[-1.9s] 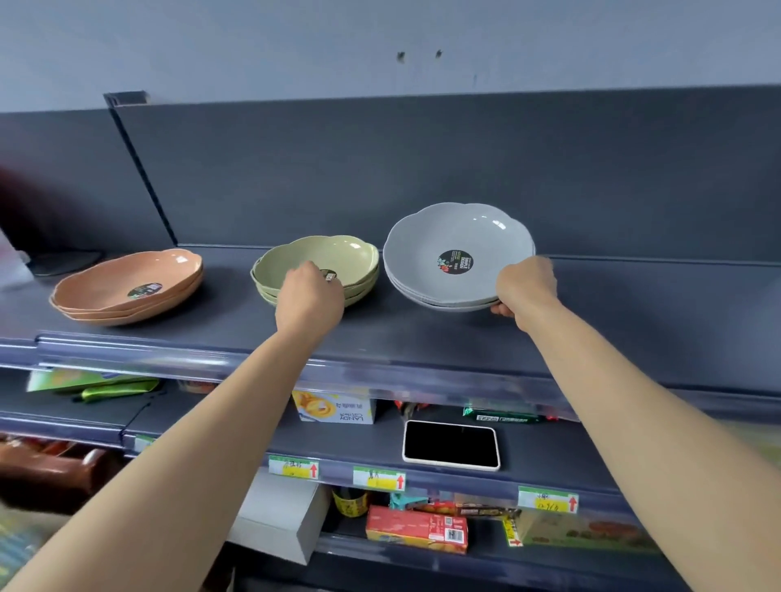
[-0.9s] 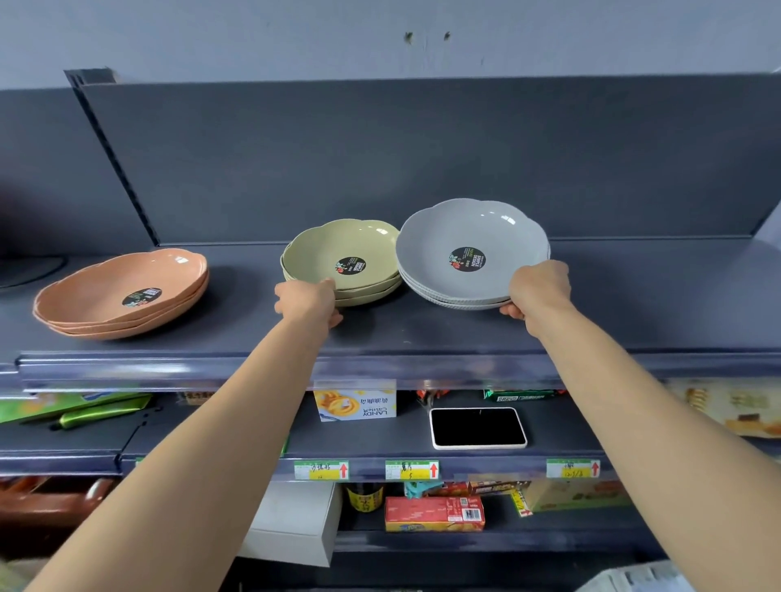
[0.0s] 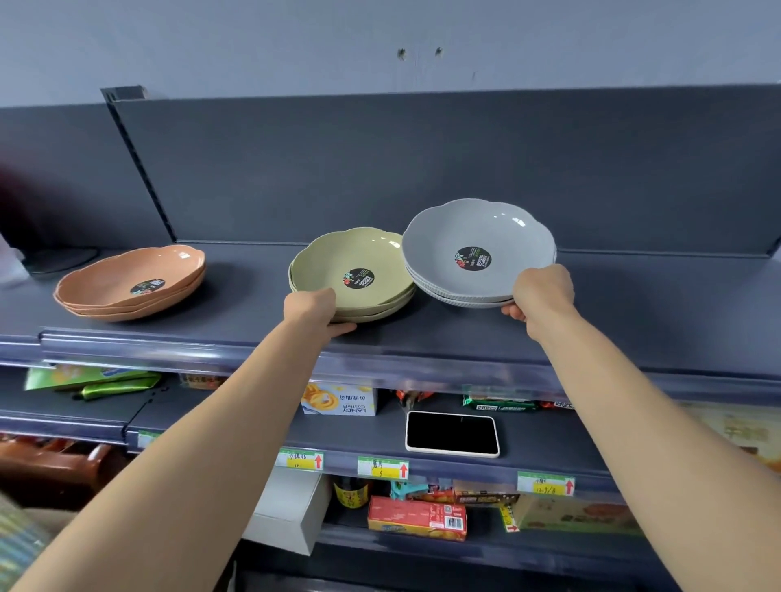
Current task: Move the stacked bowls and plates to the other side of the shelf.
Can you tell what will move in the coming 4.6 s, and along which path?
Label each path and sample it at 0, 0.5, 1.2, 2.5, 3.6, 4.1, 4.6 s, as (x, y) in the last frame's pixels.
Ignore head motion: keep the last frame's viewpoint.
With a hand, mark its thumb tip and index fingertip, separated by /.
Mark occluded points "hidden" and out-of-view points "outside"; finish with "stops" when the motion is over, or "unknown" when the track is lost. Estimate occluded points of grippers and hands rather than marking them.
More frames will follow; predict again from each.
stack of light gray plates: (477, 253) (515, 248) (752, 323) hidden hidden hidden hidden
stack of green plates: (354, 273) (397, 271) (538, 302) hidden hidden hidden hidden
left hand: (332, 304)/(325, 294) (371, 300)/(368, 290) (483, 324)/(493, 316) unknown
right hand: (532, 284)/(528, 274) (577, 289)/(575, 276) outside unknown

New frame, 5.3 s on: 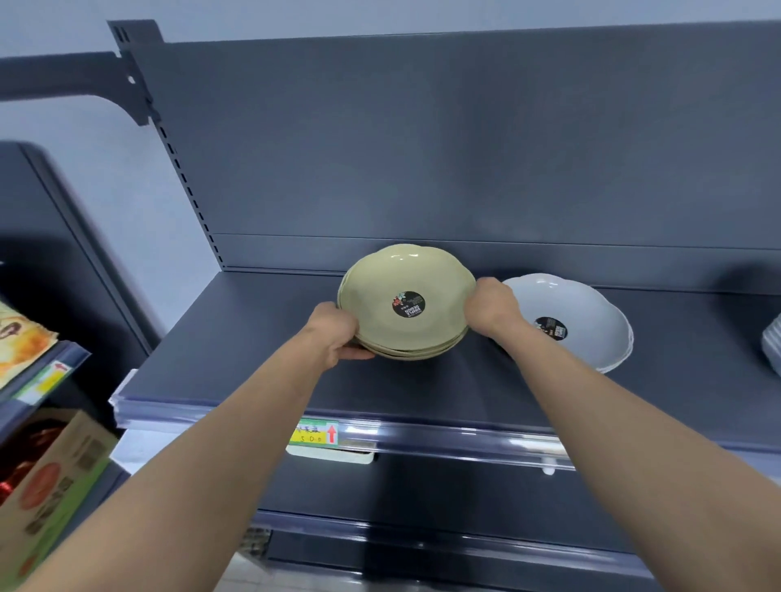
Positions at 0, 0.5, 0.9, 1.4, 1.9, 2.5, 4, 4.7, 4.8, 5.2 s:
left hand: (355, 332)/(364, 316) (356, 322)/(367, 318) (351, 316)/(365, 312) (349, 311)/(364, 309) (343, 304)/(354, 310) (340, 310)/(348, 316) unknown
right hand: (480, 302)/(469, 307) (475, 314)/(477, 312) (470, 327)/(474, 323) (469, 334)/(479, 319) (476, 336)/(468, 334) (485, 315)/(485, 308) unknown

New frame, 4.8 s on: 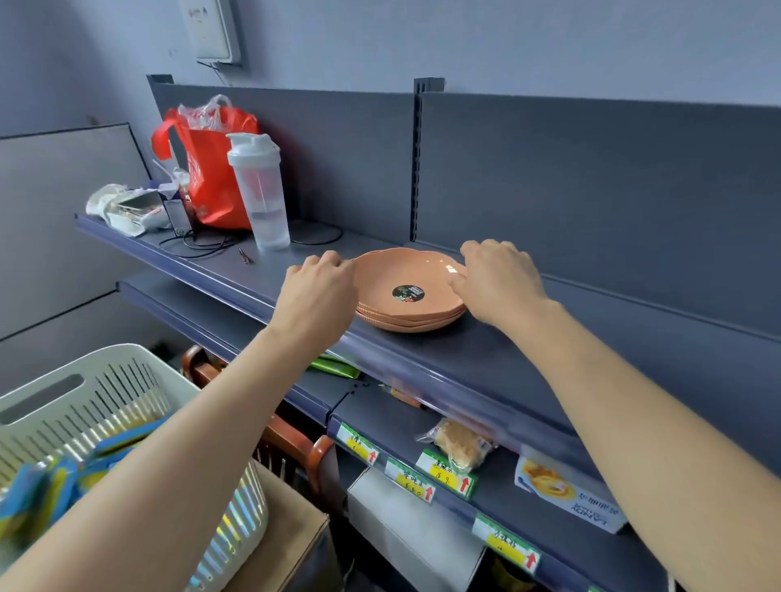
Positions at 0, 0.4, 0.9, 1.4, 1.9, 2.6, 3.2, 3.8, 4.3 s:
stack of orange plates: (408, 289) (406, 290) (416, 284) (583, 327) hidden hidden hidden hidden hidden
left hand: (344, 279)/(349, 267) (348, 274)/(344, 277) (350, 270)/(357, 272) (499, 282)/(505, 283) unknown
right hand: (453, 267)/(469, 261) (463, 278)/(467, 280) (494, 291)/(479, 289) (719, 367)/(704, 351) unknown

